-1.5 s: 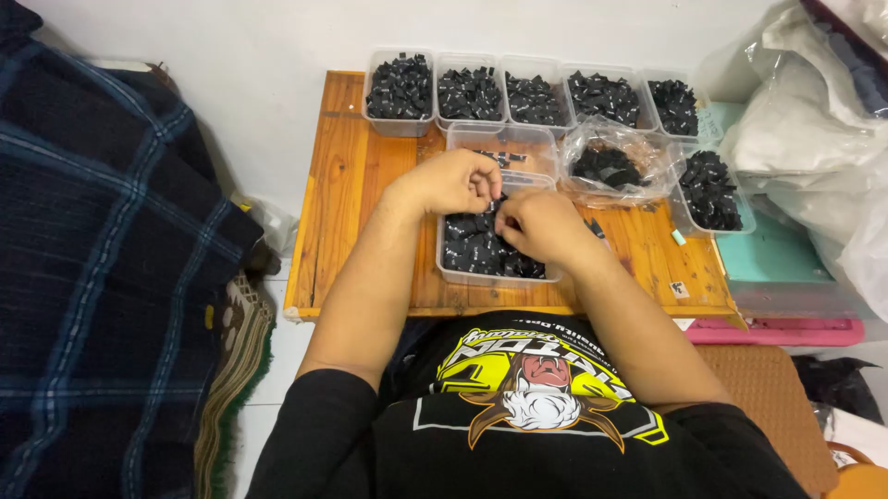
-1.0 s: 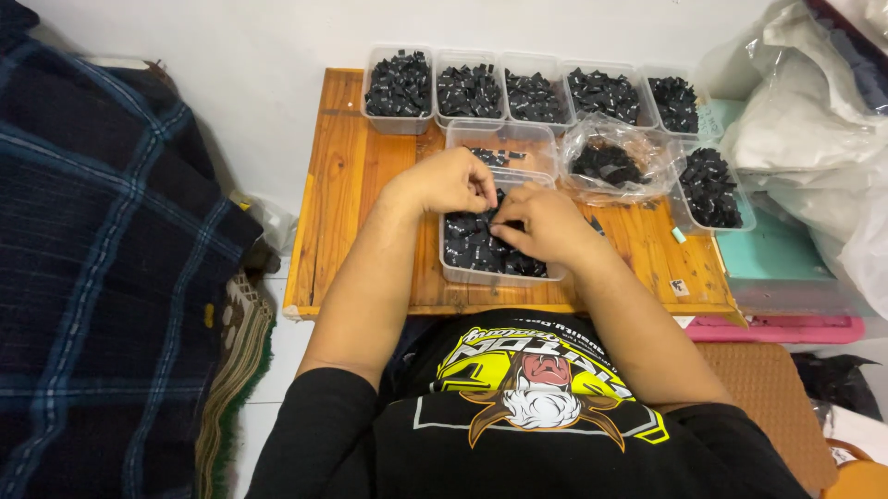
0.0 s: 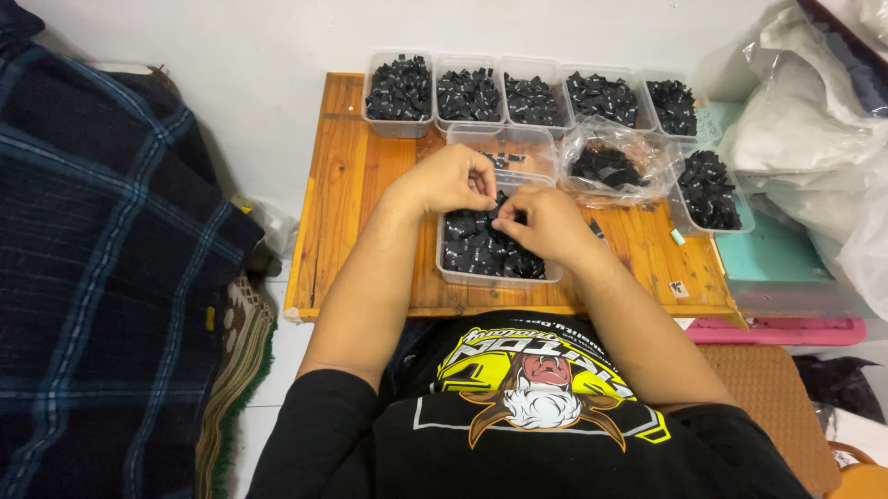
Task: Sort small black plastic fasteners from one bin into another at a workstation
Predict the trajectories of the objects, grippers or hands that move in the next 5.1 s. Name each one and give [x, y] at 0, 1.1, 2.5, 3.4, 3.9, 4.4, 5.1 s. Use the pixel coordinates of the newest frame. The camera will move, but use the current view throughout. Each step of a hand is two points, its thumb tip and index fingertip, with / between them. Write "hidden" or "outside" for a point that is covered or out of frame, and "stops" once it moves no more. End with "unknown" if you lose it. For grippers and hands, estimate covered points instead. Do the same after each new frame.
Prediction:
small black plastic fastener: hidden hidden [508, 192] [508, 187] [503, 162] [487, 148] hidden
left hand: [497, 210]/[495, 198] [470, 147]/[481, 140] [505, 195]/[511, 179] [503, 201]/[508, 187] [498, 173]/[505, 160] [486, 161]/[487, 147] [493, 170]/[500, 163]
right hand: [498, 226]/[503, 221] [501, 232]/[503, 226] [505, 205]/[508, 195] [509, 192]/[511, 191] [494, 224]/[497, 213] [492, 232]/[495, 218] [499, 226]/[499, 219]

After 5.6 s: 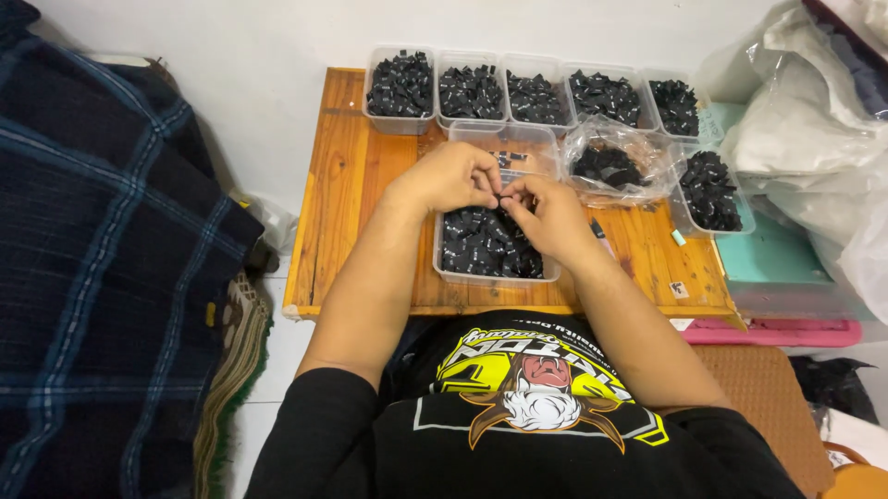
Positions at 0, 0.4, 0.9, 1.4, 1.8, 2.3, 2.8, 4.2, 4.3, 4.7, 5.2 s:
small black plastic fastener: [499, 197] [500, 196] [496, 202] [501, 186] [504, 182] [492, 145] hidden hidden hidden hidden hidden
left hand: [495, 210]/[498, 196] [498, 204]/[501, 193] [494, 213]/[493, 192] [495, 202]/[501, 183] [501, 198]/[502, 179] [488, 154]/[489, 148] [476, 149]/[484, 143] [491, 216]/[495, 195] [494, 211]/[492, 195] [492, 194]/[495, 189] [483, 188]/[495, 194]
right hand: [505, 203]/[503, 191] [506, 204]/[506, 194] [500, 210]/[502, 205] [509, 193]/[509, 190] [510, 191]/[509, 187] [495, 224]/[497, 212] [495, 235]/[498, 220] [501, 206]/[503, 202] [503, 201]/[504, 195] [488, 235]/[498, 217] [499, 228]/[503, 220]

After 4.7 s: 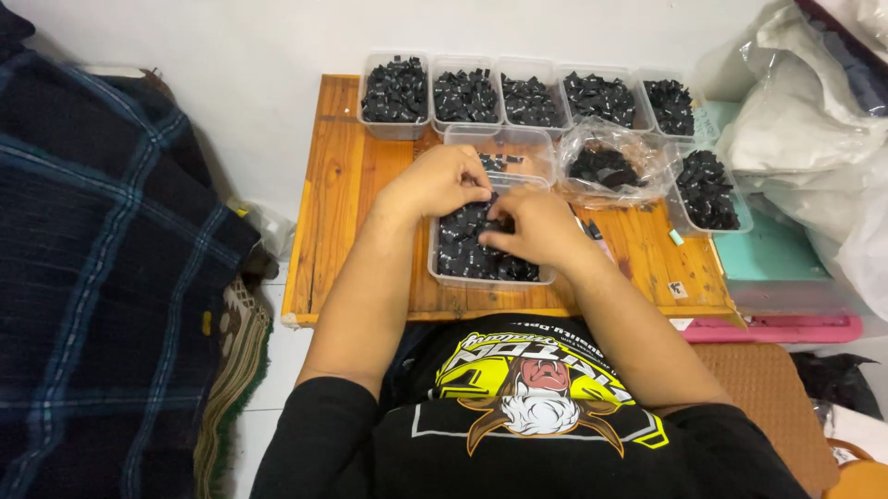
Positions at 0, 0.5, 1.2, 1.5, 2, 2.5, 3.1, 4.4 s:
small black plastic fastener: hidden hidden [497, 204] [494, 209] [491, 200] [495, 195] [497, 192] [493, 185]
left hand: [488, 198]/[491, 192] [479, 191]/[491, 197] [501, 214]/[493, 206] [492, 217]/[488, 207] [487, 206]/[485, 197] [489, 202]/[497, 186] [492, 202]/[495, 190] [488, 191]/[493, 182]
right hand: [485, 238]/[495, 220] [496, 231]/[499, 223] [496, 227]/[500, 218] [489, 224]/[496, 214] [488, 229]/[494, 214] [493, 211]/[496, 198] [498, 203]/[503, 199] [503, 192]/[502, 184]

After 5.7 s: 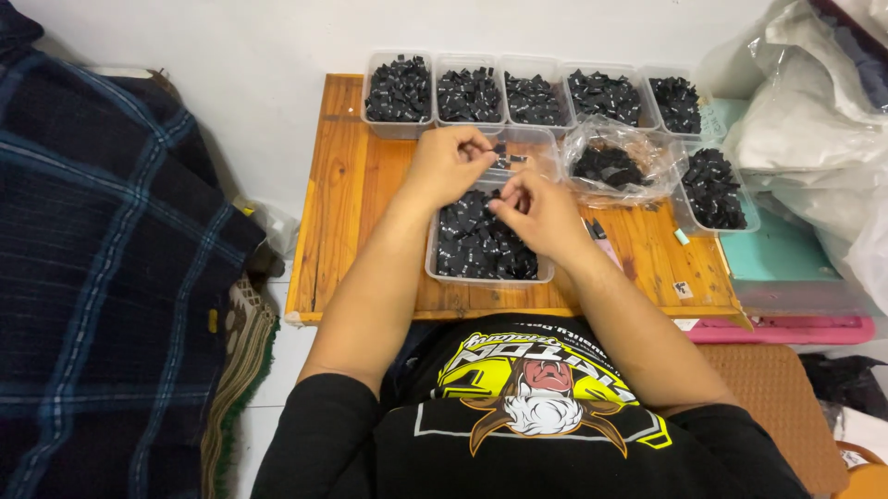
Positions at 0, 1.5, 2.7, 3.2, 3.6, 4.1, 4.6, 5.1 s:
small black plastic fastener: hidden hidden [492, 208] [495, 207] [501, 203] [500, 196] [500, 194] [504, 153]
left hand: [495, 162]/[494, 156] [482, 192]/[482, 188] [482, 222]/[490, 212] [488, 211]/[494, 205] [493, 209]/[498, 198] [494, 193]/[501, 187] [495, 195]/[498, 188] [496, 152]/[505, 147]
right hand: [494, 208]/[504, 197] [492, 229]/[491, 218] [500, 217]/[506, 213] [498, 220]/[505, 212] [497, 215]/[502, 203] [499, 217]/[502, 211] [496, 217]/[504, 206] [495, 246]/[499, 236]

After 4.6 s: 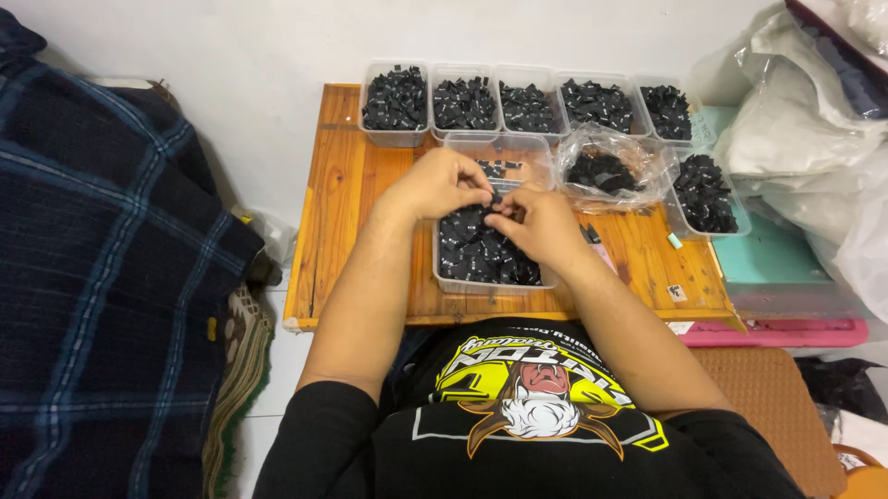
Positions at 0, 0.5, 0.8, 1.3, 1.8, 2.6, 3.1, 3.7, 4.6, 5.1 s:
small black plastic fastener: [495, 200] [498, 159] hidden hidden hidden hidden hidden hidden hidden hidden
left hand: [489, 201]/[493, 194] [491, 158]/[499, 153] [474, 150]/[487, 150] [479, 163]/[484, 161] [490, 183]/[493, 168] [468, 165]/[485, 153] [496, 201]/[496, 191] [493, 206]/[495, 191] [484, 211]/[493, 200] [485, 211]/[493, 201]
right hand: [492, 222]/[499, 211] [491, 250]/[494, 241] [491, 247]/[493, 239] [491, 245]/[491, 238] [489, 238]/[491, 230] [488, 230]/[493, 220] [492, 221]/[495, 217] [492, 209]/[496, 204] [491, 211]/[498, 211] [489, 211]/[501, 213]

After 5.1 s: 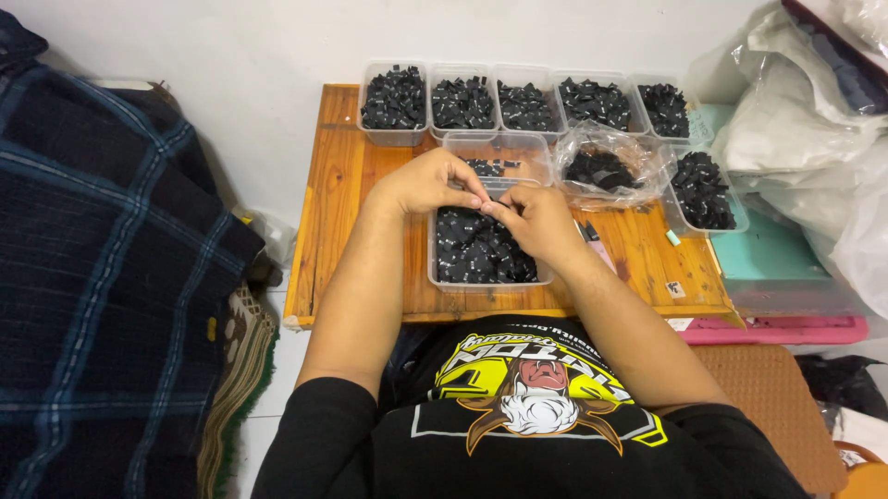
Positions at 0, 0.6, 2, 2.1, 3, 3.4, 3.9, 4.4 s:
small black plastic fastener: hidden hidden hidden hidden [484, 203] [489, 201] [478, 161] hidden
left hand: [483, 210]/[492, 200] [489, 206]/[493, 194] [475, 184]/[476, 179] [473, 191]/[478, 186] [477, 202]/[482, 201] [489, 217]/[489, 206] [480, 174]/[477, 164] [461, 163]/[461, 156]
right hand: [487, 209]/[499, 212] [486, 205]/[494, 210] [482, 223]/[484, 216] [483, 223]/[486, 216] [486, 215]/[485, 204] [493, 214]/[491, 190] [478, 238]/[481, 220] [481, 243]/[482, 224]

